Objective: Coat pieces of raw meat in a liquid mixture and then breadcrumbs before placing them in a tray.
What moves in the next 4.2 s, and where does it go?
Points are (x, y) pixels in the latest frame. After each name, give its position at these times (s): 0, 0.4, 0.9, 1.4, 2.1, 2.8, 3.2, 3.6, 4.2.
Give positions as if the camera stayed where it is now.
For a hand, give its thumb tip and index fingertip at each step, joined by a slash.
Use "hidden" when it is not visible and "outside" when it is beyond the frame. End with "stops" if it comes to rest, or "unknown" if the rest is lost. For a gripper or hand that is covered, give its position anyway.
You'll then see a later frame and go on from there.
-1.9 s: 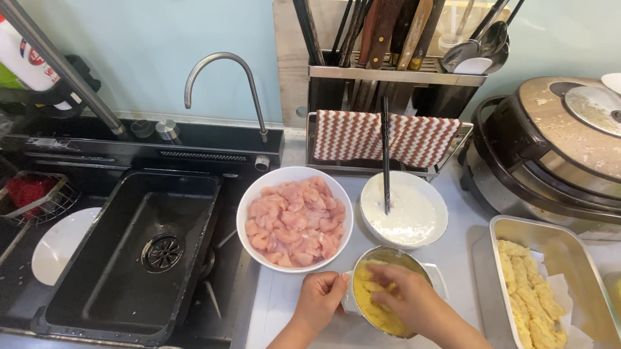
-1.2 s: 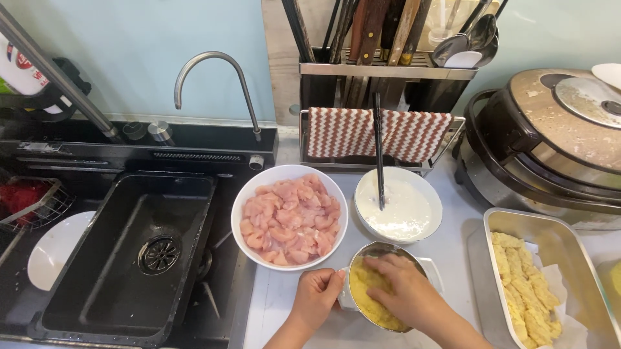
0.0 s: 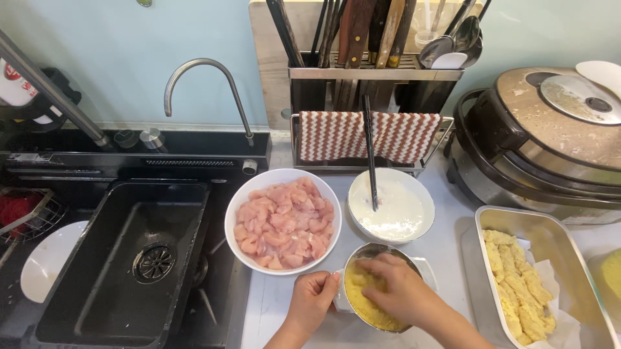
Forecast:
black chopsticks: (370, 153) (370, 153) (370, 153) (370, 153) (370, 153) (371, 161) (463, 158) (449, 182) (508, 206)
strip of raw meat: hidden hidden hidden hidden hidden hidden (373, 194) (373, 197) (392, 212)
right hand: (368, 293)/(357, 262) (366, 288)/(359, 272) (372, 284)/(362, 260) (383, 259)/(365, 258) (528, 253)/(534, 240) (359, 157)/(377, 167) (432, 156)/(433, 162) (429, 170)/(422, 185) (494, 189)/(481, 200)

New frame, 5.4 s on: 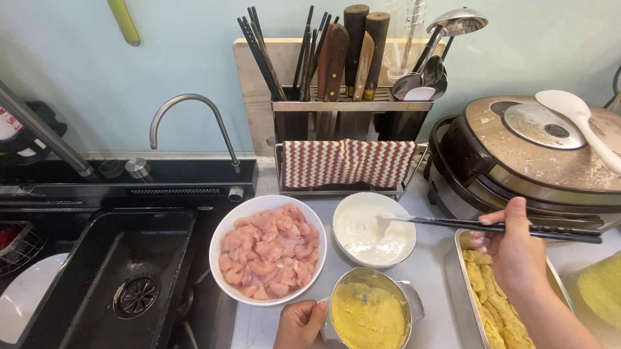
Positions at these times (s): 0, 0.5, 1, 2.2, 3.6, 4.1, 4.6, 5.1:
black chopsticks: (495, 228) (522, 221) (532, 225) (530, 229) (450, 287) (391, 194) (351, 182) (351, 182)
strip of raw meat: (382, 225) (403, 208) (401, 208) (407, 223) (362, 310) (357, 306) stops
right hand: (522, 202)/(491, 222) (555, 196)/(513, 217) (566, 199)/(524, 218) (559, 202)/(519, 224) (440, 269)/(431, 283) (388, 145)/(389, 187) (356, 304)/(358, 320) (356, 310)/(355, 286)

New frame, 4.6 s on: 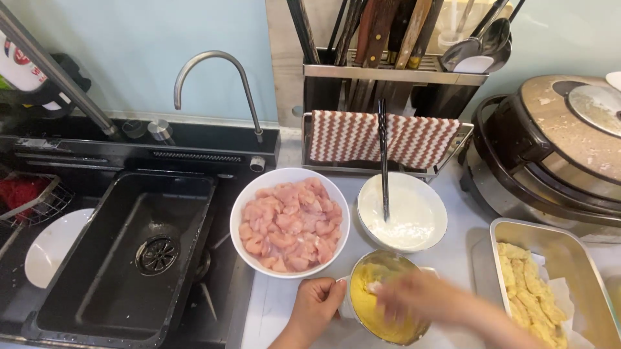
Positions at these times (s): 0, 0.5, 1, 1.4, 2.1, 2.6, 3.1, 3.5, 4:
right hand: (380, 290)/(381, 305) (379, 295)/(379, 271) (375, 311)/(367, 279) (375, 311)/(364, 282) (377, 311)/(364, 280) (380, 303)/(368, 278) stops

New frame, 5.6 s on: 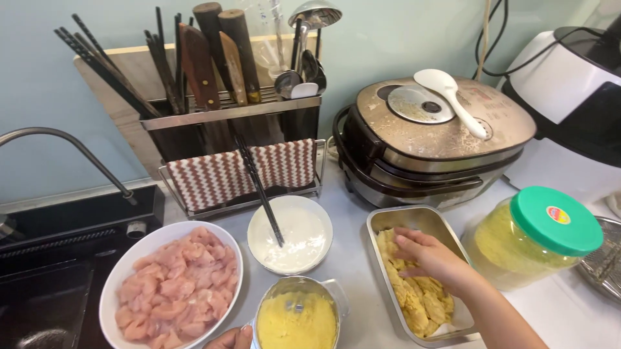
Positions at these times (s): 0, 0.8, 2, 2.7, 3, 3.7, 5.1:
black chopsticks: (260, 191) (280, 198) (350, 223) (350, 232) (372, 225) (342, 236) (377, 233)
strip of raw meat: hidden hidden (284, 237) (276, 231) (289, 231) (271, 233) (286, 228)
right hand: (399, 235)/(397, 230) (259, 197)/(273, 213) (339, 212)/(335, 216) (359, 209)/(337, 226) (387, 203)/(361, 220) (338, 218)/(327, 229) (380, 211)/(361, 229)

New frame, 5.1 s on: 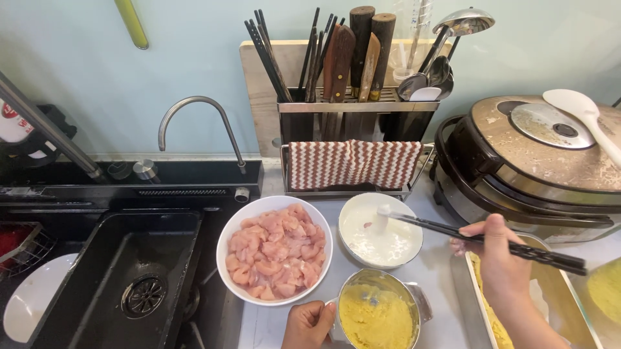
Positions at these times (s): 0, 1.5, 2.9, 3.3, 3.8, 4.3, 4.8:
black chopsticks: (485, 241) (536, 242) (540, 244) (530, 261) (473, 275) (370, 182) (358, 181)
strip of raw meat: (382, 217) (419, 219) (419, 216) (399, 246) (365, 304) (365, 304) hidden
left hand: (333, 307)/(328, 329) (326, 301)/(329, 320) (328, 299)/(336, 317) (328, 298)/(335, 318) (333, 301)/(335, 325) (332, 304)/(330, 327) (330, 303)/(330, 326)
right hand: (496, 219)/(466, 234) (539, 217)/(509, 233) (549, 217)/(516, 234) (556, 238)/(524, 261) (441, 269)/(435, 275) (358, 181)/(374, 199) (363, 327)/(358, 325)

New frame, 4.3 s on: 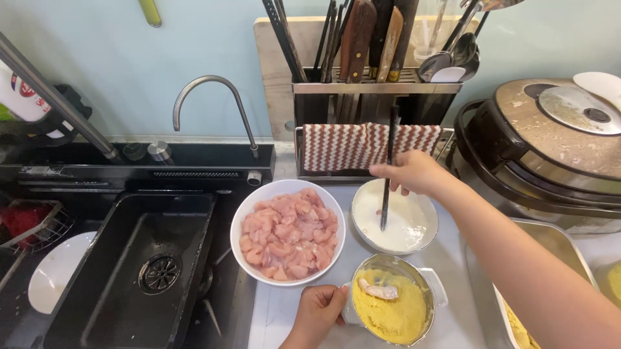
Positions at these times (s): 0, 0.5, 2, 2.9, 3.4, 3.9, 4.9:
black chopsticks: (389, 167) (376, 165) stops
strip of raw meat: (378, 290) hidden (374, 296) (371, 292) (372, 289) (370, 292) (513, 260)
left hand: (346, 289)/(344, 311) (344, 288)/(343, 311) (345, 289)/(338, 314) (344, 287)/(341, 312) (345, 289)/(340, 313) (345, 289)/(340, 313) (333, 292)/(333, 308)
right hand: (376, 166)/(392, 185) (378, 313)/(372, 310) (373, 312)/(368, 281) (374, 304)/(367, 278) (377, 301)/(366, 275) (378, 302)/(367, 279) (512, 255)/(493, 239)

